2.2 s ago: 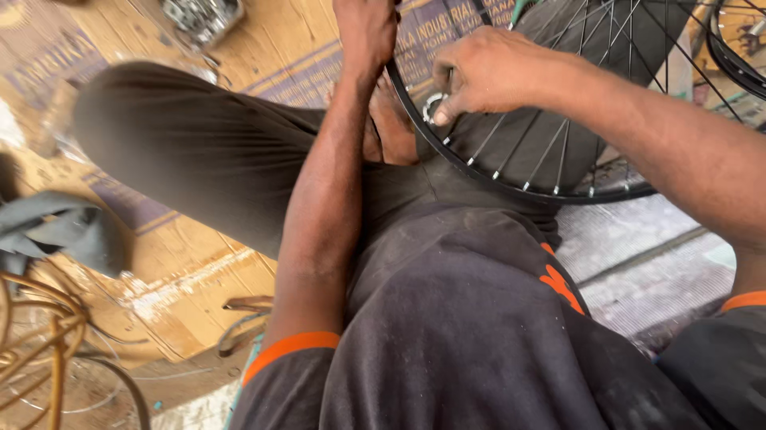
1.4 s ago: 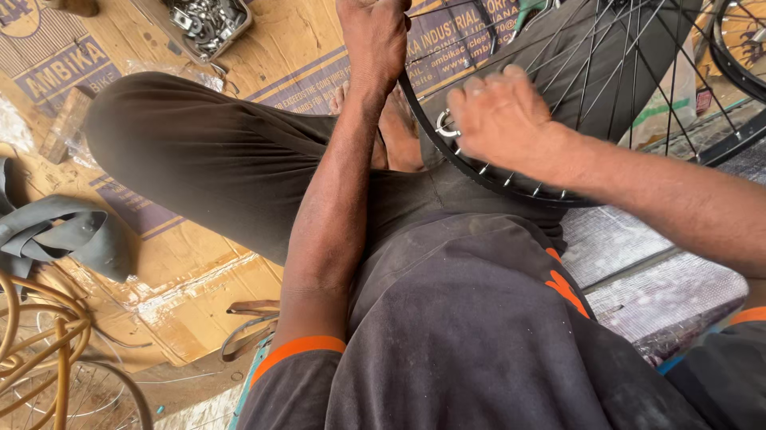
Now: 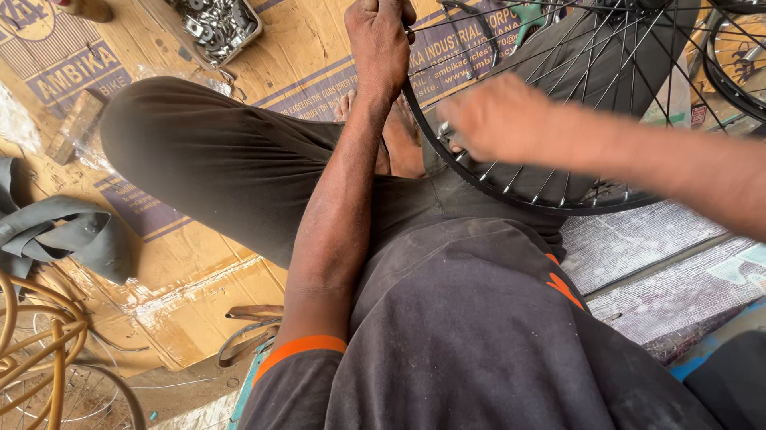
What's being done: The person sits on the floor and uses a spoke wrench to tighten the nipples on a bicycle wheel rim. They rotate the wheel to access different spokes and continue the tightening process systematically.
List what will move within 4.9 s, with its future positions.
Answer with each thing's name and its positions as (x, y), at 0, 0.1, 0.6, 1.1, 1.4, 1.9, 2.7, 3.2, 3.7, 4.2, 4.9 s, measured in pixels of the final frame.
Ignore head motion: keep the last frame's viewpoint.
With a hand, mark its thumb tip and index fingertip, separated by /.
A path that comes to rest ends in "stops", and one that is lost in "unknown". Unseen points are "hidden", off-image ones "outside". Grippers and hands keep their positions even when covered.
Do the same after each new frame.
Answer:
black spoked bicycle wheel: (598, 86) (601, 86) (597, 88) (594, 95) (585, 103) (586, 102) (588, 100) (587, 104) (597, 97) stops
round silver spoke wrench: (449, 134) (451, 133) (465, 126) (450, 88) (427, 99) (440, 107) (458, 138) (455, 141) (451, 143) (459, 139) (480, 124)
left hand: outside/(405, 22) outside/(403, 24) outside/(405, 16) (405, 13)/(400, 28) (395, 15)/(398, 39) unknown
right hand: (459, 141)/(454, 118) (449, 135)/(454, 132) (464, 134)/(461, 110) (462, 90)/(459, 82) (425, 91)/(439, 90) (444, 128)/(443, 116) (460, 155)/(444, 125) (455, 148)/(455, 138) (464, 155)/(457, 129) (462, 161)/(446, 131) (480, 126)/(481, 117)

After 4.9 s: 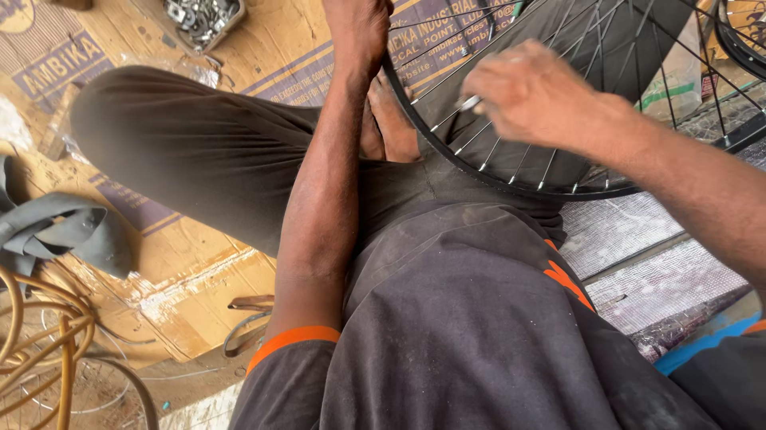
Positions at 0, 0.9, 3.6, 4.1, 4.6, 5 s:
black spoked bicycle wheel: (592, 74) hidden (582, 70) (572, 69) (565, 69) (569, 57)
round silver spoke wrench: (470, 104) hidden (450, 132) (442, 131) (434, 124) (425, 101)
right hand: (470, 106)/(471, 96) (457, 122)/(466, 125) (473, 149)/(474, 135) (451, 144)/(459, 119) (460, 130)/(456, 129) (448, 100)/(433, 93)

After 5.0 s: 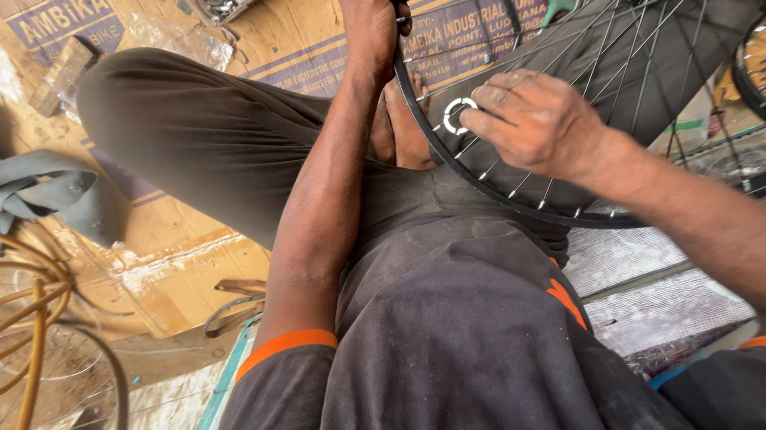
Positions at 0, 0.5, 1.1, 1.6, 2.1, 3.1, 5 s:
black spoked bicycle wheel: (604, 90) (606, 88) (617, 97) (606, 83) (614, 93) (636, 119) (599, 104)
round silver spoke wrench: (461, 116) (447, 121) (460, 137) (465, 132) (454, 132) (447, 28) hidden
left hand: outside outside outside/(411, 15) outside/(406, 6) unknown
right hand: (485, 118)/(472, 109) (470, 119)/(449, 100) (461, 147)/(460, 123) (470, 160)/(467, 141) (471, 128)/(474, 127) (442, 67)/(452, 49) unknown

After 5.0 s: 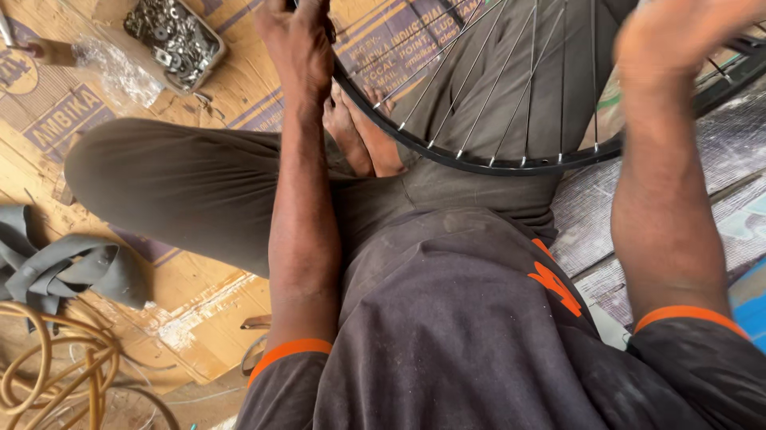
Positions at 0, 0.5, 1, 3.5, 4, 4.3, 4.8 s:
black spoked bicycle wheel: (527, 66) (524, 86) (516, 92) hidden hidden hidden (550, 55)
round silver spoke wrench: hidden (592, 42) hidden (386, 123) (370, 104) (367, 97) (371, 87)
left hand: outside/(317, 4) outside (306, 14)/(313, 23) unknown

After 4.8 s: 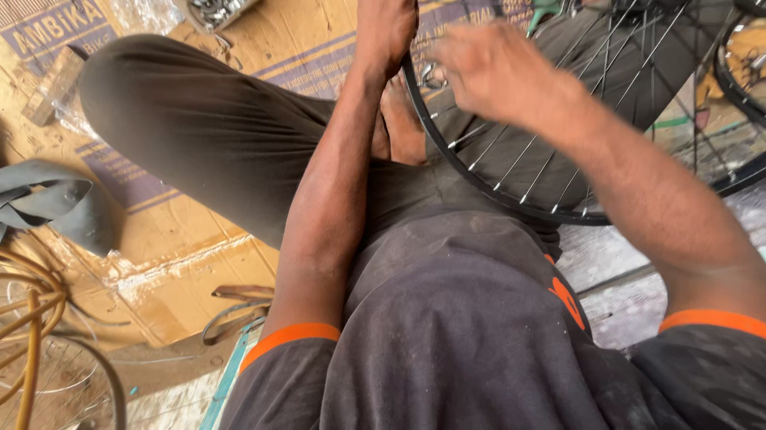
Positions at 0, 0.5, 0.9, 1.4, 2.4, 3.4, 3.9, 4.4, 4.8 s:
black spoked bicycle wheel: (604, 86) (599, 90) (601, 96) (600, 97) (610, 96) (606, 102) (600, 106) (595, 102) (611, 81)
round silver spoke wrench: (433, 75) (461, 97) (450, 103) (446, 85) (441, 90) (443, 96) (428, 86) (423, 57) (423, 58)
left hand: outside outside/(404, 8) outside/(405, 18) (413, 6)/(410, 19) outside/(420, 6) outside/(420, 11) (422, 1)/(421, 16) outside/(411, 3) outside/(408, 7)
right hand: (445, 70)/(432, 58) (474, 98)/(471, 90) (456, 123)/(461, 112) (455, 100)/(474, 96) (444, 94)/(442, 81) (458, 115)/(445, 85) (433, 78)/(456, 92) (435, 78)/(431, 61) (417, 44)/(418, 43)

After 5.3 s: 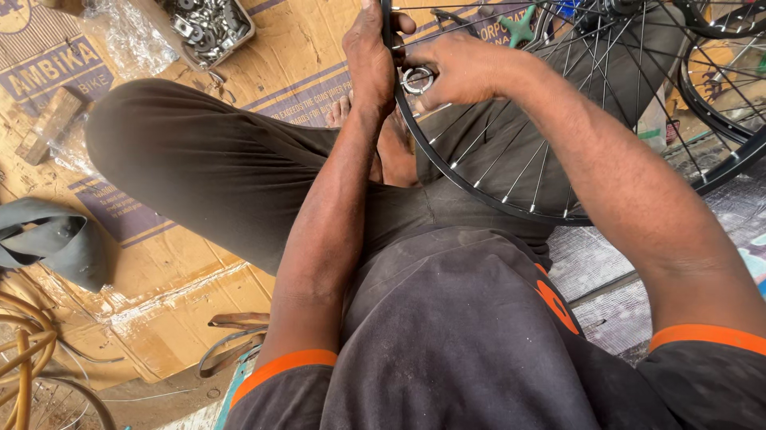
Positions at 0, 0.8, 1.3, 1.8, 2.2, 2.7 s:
black spoked bicycle wheel: (598, 86) (598, 96) (591, 97) (597, 99) (595, 103) (597, 107)
round silver spoke wrench: (416, 80) (439, 103) (439, 103) (437, 110) (427, 109) hidden
left hand: (367, 3)/(403, 25) (406, 5)/(412, 22) (411, 12)/(415, 23) (413, 10)/(419, 25) (408, 11)/(413, 30) (411, 9)/(412, 24)
right hand: (418, 103)/(406, 70) (445, 115)/(450, 106) (443, 107)/(442, 94) (439, 118)/(438, 104) (424, 107)/(434, 101) (431, 100)/(444, 107)

